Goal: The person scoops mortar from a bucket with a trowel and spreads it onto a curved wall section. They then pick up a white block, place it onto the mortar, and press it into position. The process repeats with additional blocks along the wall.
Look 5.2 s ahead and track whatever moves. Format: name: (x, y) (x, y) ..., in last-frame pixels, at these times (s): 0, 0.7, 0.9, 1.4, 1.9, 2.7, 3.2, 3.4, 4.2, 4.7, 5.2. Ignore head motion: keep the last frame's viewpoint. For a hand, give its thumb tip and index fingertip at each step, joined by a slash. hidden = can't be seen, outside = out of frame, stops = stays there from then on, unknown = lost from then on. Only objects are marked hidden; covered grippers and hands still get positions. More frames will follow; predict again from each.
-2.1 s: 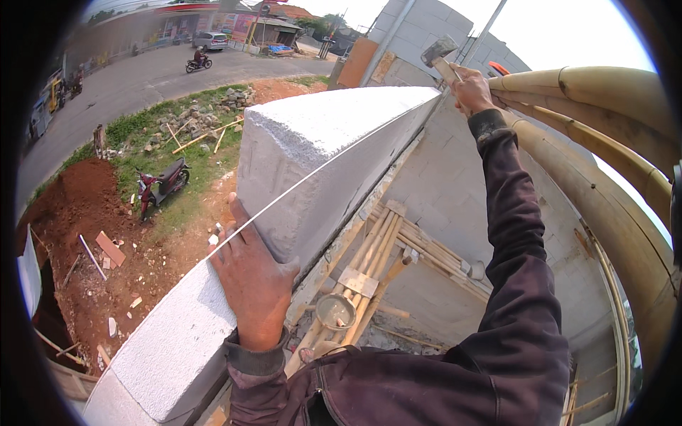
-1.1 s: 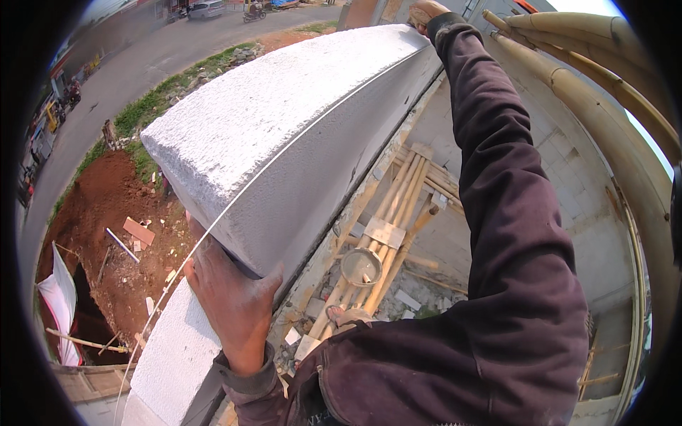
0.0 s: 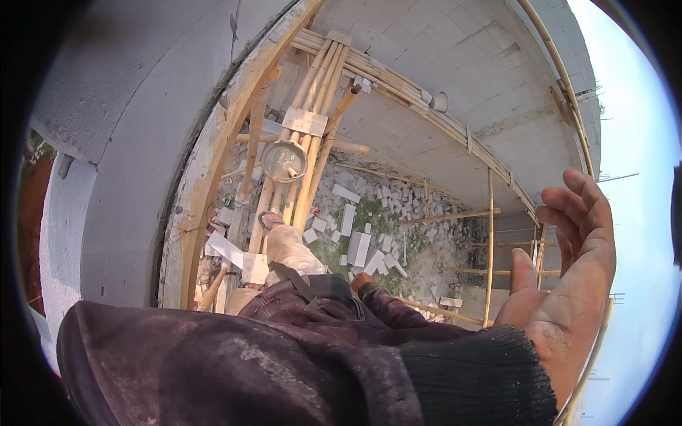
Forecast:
mortar bucket: (285, 161) (285, 161) (285, 161) (285, 161) (285, 161) (261, 200) (239, 237) (239, 255) hidden hidden (235, 312)
round-bladed trowel: (290, 169) (290, 169) (290, 169) (290, 169) (291, 169) (271, 207) (254, 245) (248, 261) hidden hidden hidden
left hand: (470, 269)/(486, 233) (401, 209)/(408, 187) (364, 207)/(366, 187) (254, 319)/(225, 323) (258, 356)/(245, 355) (257, 275)/(241, 265) (268, 304)/(245, 293) (261, 329)/(238, 318) outside/(204, 421) outside (259, 332)/(256, 329)
right hand: (353, 274)/(353, 274) (301, 230)/(304, 230) (303, 229)/(305, 229) (307, 185)/(313, 188) (299, 168)/(298, 170) (235, 179)/(233, 180) (250, 173)/(248, 171) (254, 194)/(253, 189) (244, 253)/(241, 247) (244, 251)/(238, 250) (246, 292)/(250, 289)

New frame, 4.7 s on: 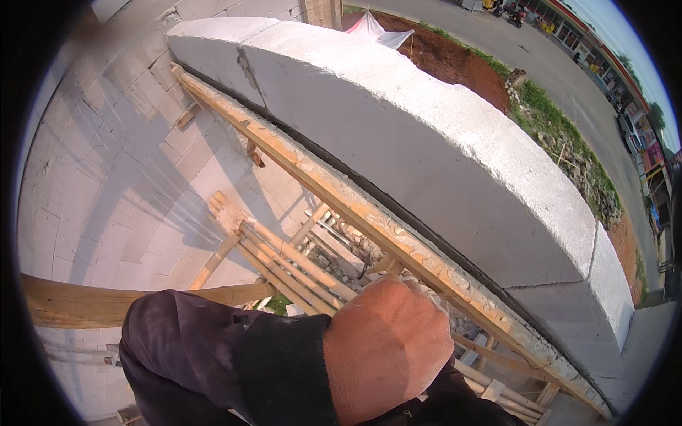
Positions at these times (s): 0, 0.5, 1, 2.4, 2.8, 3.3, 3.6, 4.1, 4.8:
mortar bucket: hidden (412, 329) (418, 334) (418, 339) (419, 337) (411, 332) (404, 330) (386, 322) (393, 323)
round-bladed trowel: hidden hidden (441, 350) (423, 369) (406, 361) hidden hidden hidden (389, 331)
left hand: (405, 350)/(406, 326) (394, 347)/(395, 344) (415, 348)/(425, 349) (413, 362)/(411, 360) (415, 365)/(412, 362) (409, 366)/(403, 365) (411, 363)/(401, 361) (399, 363)/(393, 360) (395, 356)/(391, 354)
right hand: (428, 337)/(432, 332) (417, 340)/(414, 343) (416, 354)/(422, 351) (390, 386)/(399, 387) (377, 364)/(382, 368) (375, 370)/(380, 372) (381, 371)/(391, 375) (365, 356)/(370, 358) (358, 343)/(364, 346)

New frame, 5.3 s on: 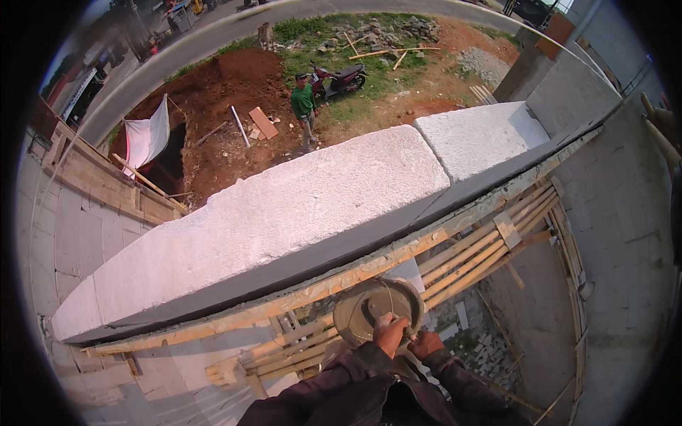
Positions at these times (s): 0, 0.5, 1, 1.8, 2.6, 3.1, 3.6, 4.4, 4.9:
mortar bucket: (377, 312) (376, 312) (391, 308) (399, 303) (403, 306) (382, 316) (375, 313) (354, 320) (361, 324)
round-bladed trowel: (392, 317) (403, 319) (414, 321) (422, 317) (542, 231) (537, 109) (473, 124) (389, 324) (392, 330)
left hand: (406, 320)/(403, 323) (407, 320)/(404, 321) (410, 321)/(402, 319) (418, 317)/(412, 311) (416, 317)/(407, 315) (397, 324)/(388, 322) (389, 323)/(379, 323) (372, 332)/(370, 324) (375, 338)/(369, 333)
right hand: (408, 344)/(415, 338) (397, 337)/(403, 334) (423, 347)/(425, 346) (442, 345)/(443, 343) (581, 262)/(583, 257) (566, 154)/(570, 144) (528, 169)/(532, 155) (405, 344)/(408, 338) (411, 358)/(417, 353)

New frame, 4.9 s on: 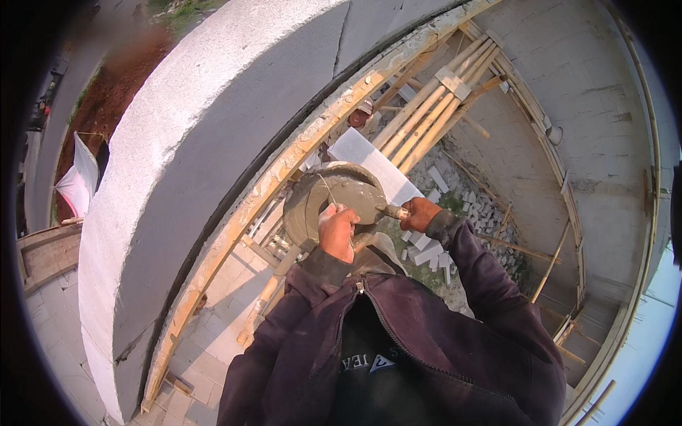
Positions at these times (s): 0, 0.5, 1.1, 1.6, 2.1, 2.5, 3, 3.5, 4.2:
mortar bucket: (332, 207) (334, 208) (327, 218) (314, 238) (308, 239) (311, 232) (314, 229) (309, 235) (301, 249)
round-bladed trowel: (371, 204) (383, 205) (441, 57) outside outside (370, 195) (360, 205) (391, 121) (139, 115)
left hand: (354, 216)/(345, 212) (359, 216)/(350, 212) (355, 228)/(346, 224) (343, 237)/(332, 236) (332, 240)/(327, 240) (340, 236)/(330, 233) (351, 226)/(338, 227) (334, 236)/(326, 233) (322, 244)/(312, 243)
right hand: (403, 227)/(406, 219) (421, 228)/(421, 227) (541, 99)/(530, 91) outside (358, 19)/outside (412, 226)/(412, 215) (395, 229)/(397, 222) (485, 181)/(482, 170) (246, 66)/(217, 41)

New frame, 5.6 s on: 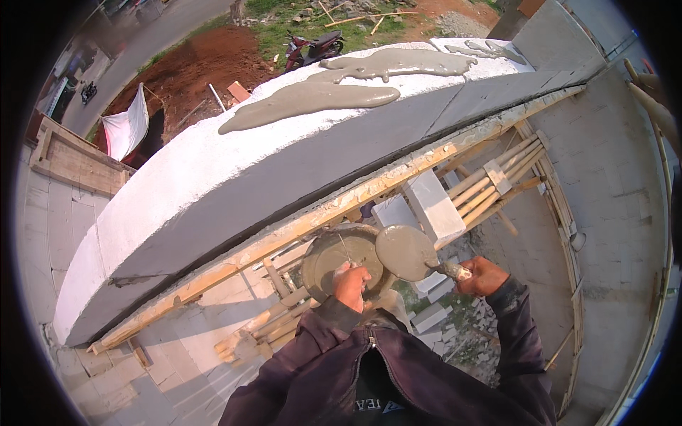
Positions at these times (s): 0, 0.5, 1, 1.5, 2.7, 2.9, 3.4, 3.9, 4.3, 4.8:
mortar bucket: (346, 265) (330, 277) (322, 281) (334, 270) (391, 250) (401, 243) (433, 229) (431, 224) (425, 222) (442, 207)
round-bladed trowel: (419, 258) (399, 44) (220, 79) (384, 108) (414, 266) (433, 262) (461, 251) (562, 119) (570, 48) (496, 227)
left hand: (366, 273)/(358, 269) (348, 280)/(339, 279) (340, 281)/(333, 282) (353, 271)/(344, 271) (418, 263)/(410, 259) (427, 260)/(420, 254) (455, 243)/(452, 235) (448, 239)/(443, 232) (442, 233)/(437, 227) (461, 230)/(454, 225)
right hand: (457, 289)/(456, 285) (490, 94)/(491, 72) (344, 107)/(334, 86) (458, 183)/(464, 175) (435, 291)/(444, 287) (454, 289)/(463, 282) (482, 279)/(490, 273) (595, 151)/(590, 155) (601, 86)/(591, 94) (525, 242)/(530, 231)

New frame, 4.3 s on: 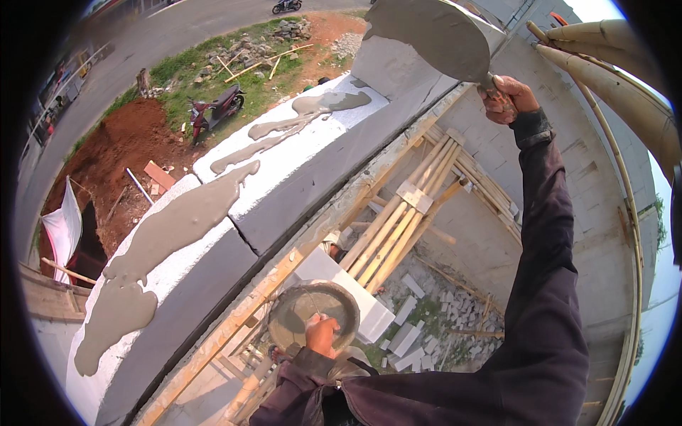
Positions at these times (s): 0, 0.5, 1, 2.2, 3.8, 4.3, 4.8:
mortar bucket: (313, 318) (321, 304) (333, 312) (311, 315) (244, 414) (245, 424) (241, 421)
round-bladed trowel: (442, 43) (395, 300) (356, 313) (467, 115) (240, 404) (242, 413) (254, 414)
left hand: (336, 324)/(328, 319) (350, 322)/(340, 320) (360, 325)/(350, 322) (330, 320)/(323, 317) (247, 406)/(250, 405) (249, 422)/(251, 422) outside
right hand: (499, 78)/(485, 95) (435, 306)/(439, 290) (381, 330)/(386, 322) (508, 137)/(495, 149) (245, 399)/(240, 393) (253, 407)/(248, 408) (264, 398)/(258, 398)

